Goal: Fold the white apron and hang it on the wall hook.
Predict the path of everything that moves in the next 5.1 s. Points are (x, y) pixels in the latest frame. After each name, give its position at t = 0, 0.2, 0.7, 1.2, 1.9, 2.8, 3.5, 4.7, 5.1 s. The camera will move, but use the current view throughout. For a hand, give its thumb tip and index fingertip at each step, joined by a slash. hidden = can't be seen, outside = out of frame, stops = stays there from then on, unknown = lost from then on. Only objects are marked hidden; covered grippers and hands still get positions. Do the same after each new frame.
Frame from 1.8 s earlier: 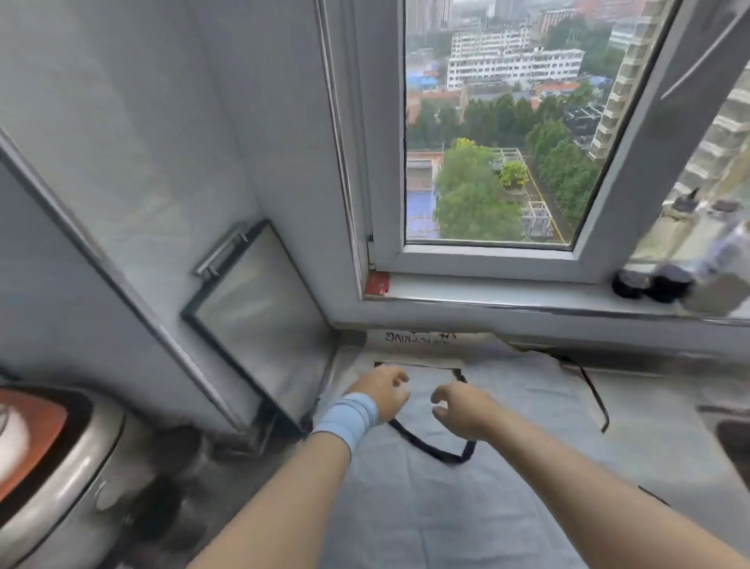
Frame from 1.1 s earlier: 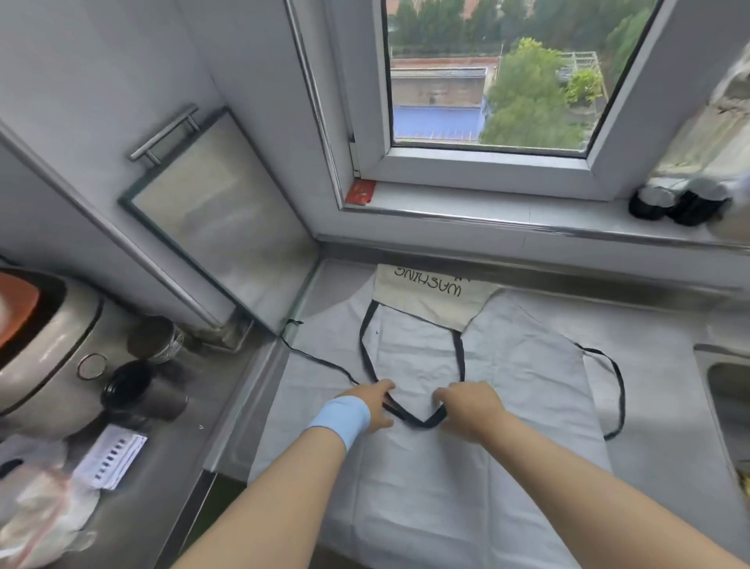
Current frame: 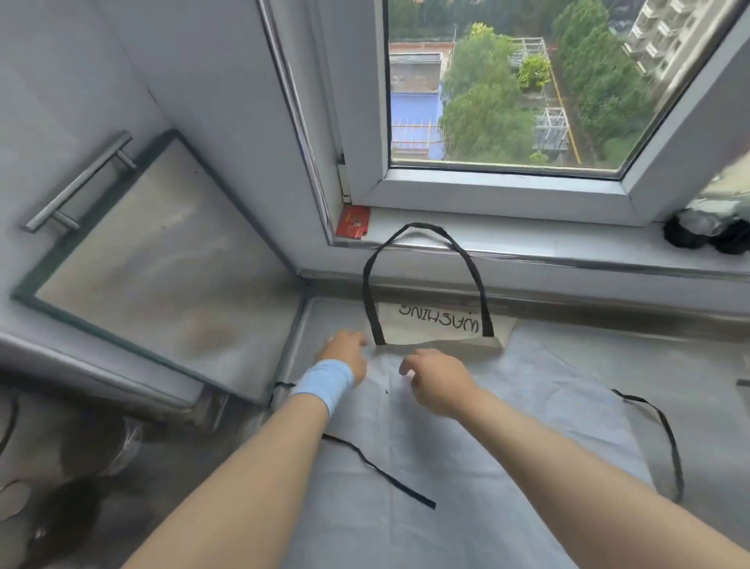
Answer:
beige apron with black straps: (451, 452) (447, 451) (442, 432) (440, 469) outside outside (552, 518) (494, 455) (496, 470)
left hand: (358, 356)/(364, 340) (324, 386)/(317, 349) (325, 353)/(315, 343) (302, 438)/(298, 423) (352, 528)/(356, 481) (461, 537)/(476, 511) (474, 383)/(477, 370) (380, 372)/(397, 368) (407, 423)/(395, 365)
right hand: (417, 375)/(401, 366) (400, 393)/(401, 351) (374, 400)/(382, 365) (409, 381)/(411, 385) (417, 524)/(407, 516) (560, 528)/(555, 479) (529, 401)/(540, 413) (467, 401)/(460, 378) (448, 423)/(458, 376)

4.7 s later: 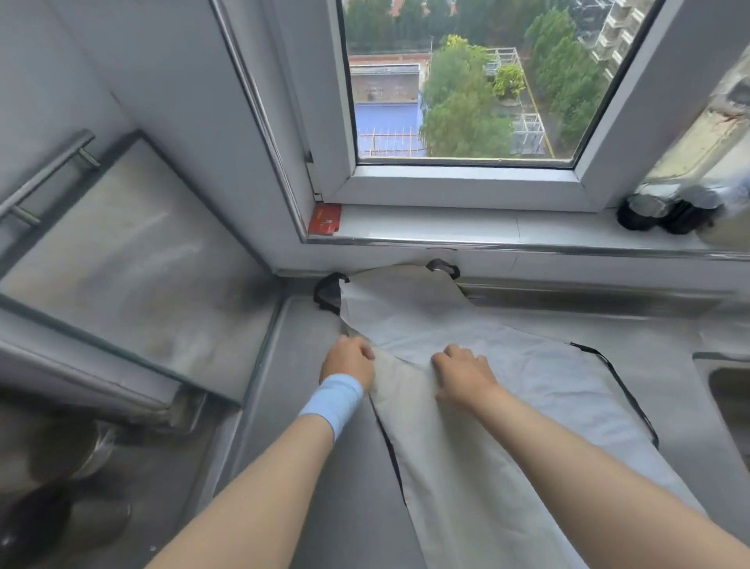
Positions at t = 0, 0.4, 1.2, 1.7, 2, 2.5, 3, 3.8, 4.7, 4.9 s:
beige apron with black straps: (469, 434) (473, 450) (410, 425) (407, 408) (413, 400) (421, 414) (423, 431) (450, 474) (440, 446) (445, 447)
left hand: (357, 361)/(374, 357) (387, 412)/(374, 356) (386, 384)/(391, 339) (377, 316)/(385, 320) (415, 334)/(415, 336) (411, 396)/(429, 364) (502, 433)/(519, 423) (456, 434)/(450, 436) (431, 488)/(426, 416) (475, 526)/(463, 462)
right hand: (444, 386)/(437, 365) (426, 409)/(435, 363) (413, 345)/(419, 355) (466, 315)/(463, 319) (460, 304)/(456, 311) (489, 386)/(475, 380) (613, 441)/(623, 418) (558, 461)/(541, 452) (515, 473)/(545, 416) (539, 489)/(564, 442)

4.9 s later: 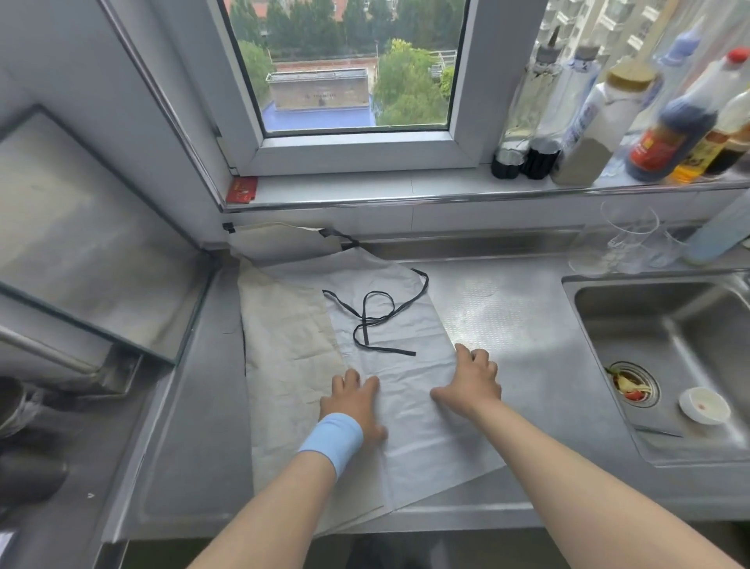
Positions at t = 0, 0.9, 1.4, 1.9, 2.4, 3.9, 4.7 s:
beige apron with black straps: (357, 370) (305, 412) (291, 393) (300, 360) (297, 334) (303, 354) (312, 399)
left hand: (383, 427)/(374, 381) (316, 350)/(317, 373) (243, 452)/(238, 451) (305, 298)/(309, 279) (330, 257)/(324, 259) (289, 364)/(280, 318) (325, 516)/(317, 452)
right hand: (435, 390)/(456, 353) (314, 419)/(297, 397) (324, 414)/(315, 409) (344, 302)/(350, 292) (316, 283)/(321, 290) (307, 330)/(310, 301) (380, 555)/(338, 470)

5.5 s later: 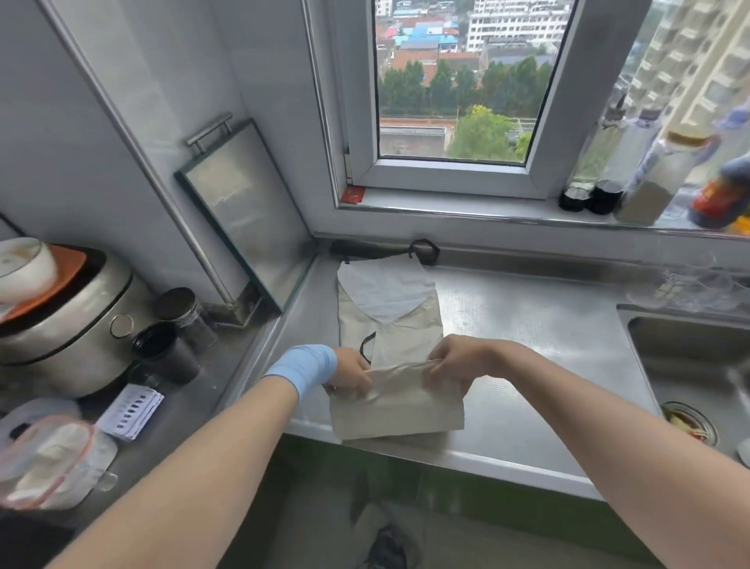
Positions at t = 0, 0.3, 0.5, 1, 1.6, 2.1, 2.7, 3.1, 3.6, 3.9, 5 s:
beige apron with black straps: (393, 352) (393, 333) (392, 326) (390, 339) (390, 340) (386, 349) (382, 337) (387, 325) (389, 316) (384, 321) (400, 326)
left hand: (364, 387)/(367, 393) (368, 318)/(371, 316) (377, 320)/(383, 307) (379, 380)/(382, 346) (369, 430)/(379, 392) (367, 361)/(352, 366) (347, 308)/(344, 298) (348, 299)/(341, 285) (393, 315)/(387, 291) (376, 320)/(371, 297) (355, 344)/(353, 347)
right hand: (431, 381)/(431, 387) (424, 314)/(419, 321) (417, 312)/(410, 305) (412, 357)/(404, 333) (411, 410)/(413, 400) (440, 381)/(443, 375) (406, 301)/(409, 301) (409, 285)/(419, 291) (403, 296)/(399, 272) (395, 312)/(400, 292) (428, 326)/(436, 332)

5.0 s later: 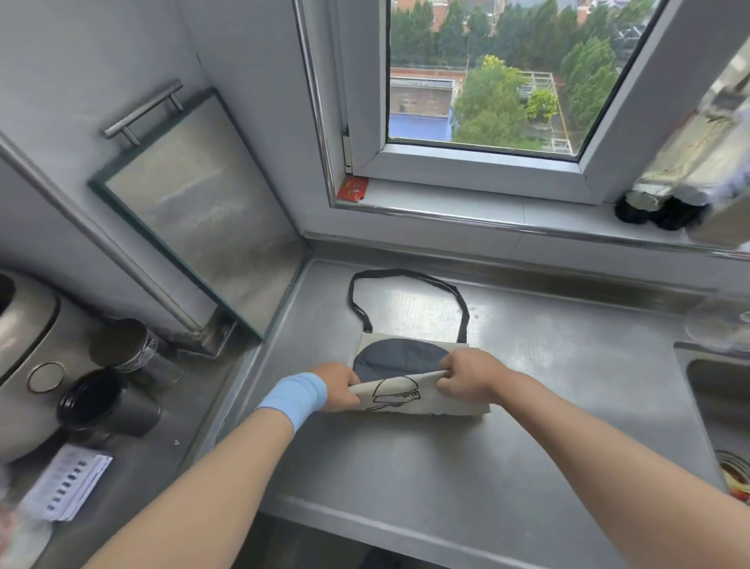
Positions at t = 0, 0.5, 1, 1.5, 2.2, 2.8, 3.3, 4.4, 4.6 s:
beige apron with black straps: (410, 378) (410, 352) (414, 360) (408, 352) (403, 350) (404, 350) (408, 347) (410, 341) (410, 339)
left hand: (353, 400)/(350, 404) (364, 337)/(359, 322) (395, 327)/(399, 328) (408, 347)/(413, 323) (385, 360)/(381, 345) (373, 349)/(363, 355) (384, 369)/(387, 369) (380, 332)/(377, 335) (379, 326)/(379, 324)
right hand: (445, 381)/(455, 387) (446, 326)/(452, 332) (435, 318)/(440, 320) (420, 338)/(420, 312) (418, 381)/(419, 355) (428, 350)/(444, 355) (433, 355)/(419, 350) (450, 332)/(446, 333) (442, 326)/(449, 331)

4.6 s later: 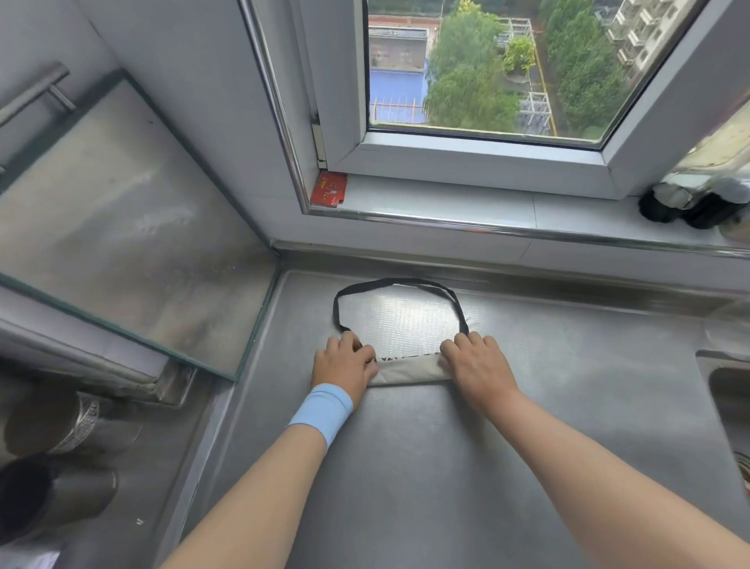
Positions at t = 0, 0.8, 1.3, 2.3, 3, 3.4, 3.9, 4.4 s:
beige apron with black straps: (408, 371) (415, 367) (419, 358) (382, 301) (350, 290) (343, 268) (277, 247) (301, 264)
left hand: (372, 358)/(371, 353) (405, 383)/(410, 351) (386, 361)/(396, 363) (402, 340)/(404, 299) (385, 288)/(379, 261) (377, 295)/(358, 273) (302, 255)/(304, 258) (312, 317)/(333, 289)
right hand: (444, 354)/(452, 356) (428, 374)/(426, 359) (438, 364)/(444, 362) (403, 271)/(384, 232) (315, 259)/(327, 250) (313, 217)/(323, 217) (313, 300)/(308, 272) (337, 310)/(333, 309)

